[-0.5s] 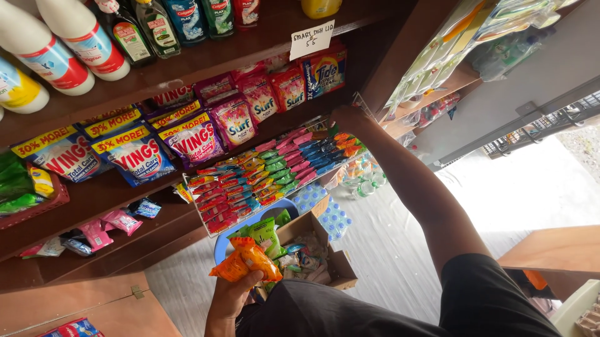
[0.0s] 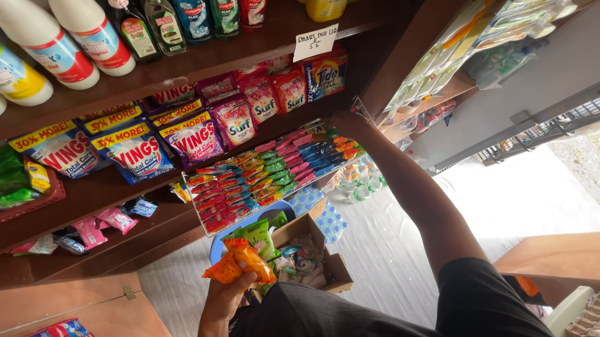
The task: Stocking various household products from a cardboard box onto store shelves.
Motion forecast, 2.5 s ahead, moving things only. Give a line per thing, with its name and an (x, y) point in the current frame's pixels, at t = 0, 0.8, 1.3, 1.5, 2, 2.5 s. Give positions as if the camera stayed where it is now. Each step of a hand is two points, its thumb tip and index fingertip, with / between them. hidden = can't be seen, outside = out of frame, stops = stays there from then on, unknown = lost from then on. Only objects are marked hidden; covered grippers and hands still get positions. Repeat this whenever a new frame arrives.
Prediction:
bunch of orange sachets: (239, 263) (239, 269) (241, 262) (244, 257) stops
left hand: (252, 273)/(250, 248) (252, 277)/(251, 251) (256, 274)/(256, 248) (258, 268)/(256, 242) (260, 262)/(260, 237) (258, 264)/(256, 240)
right hand: (340, 128)/(326, 128) (357, 117)/(348, 116) (333, 133)/(329, 124) (324, 134)/(322, 126) (307, 144)/(301, 139) (328, 136)/(325, 127)

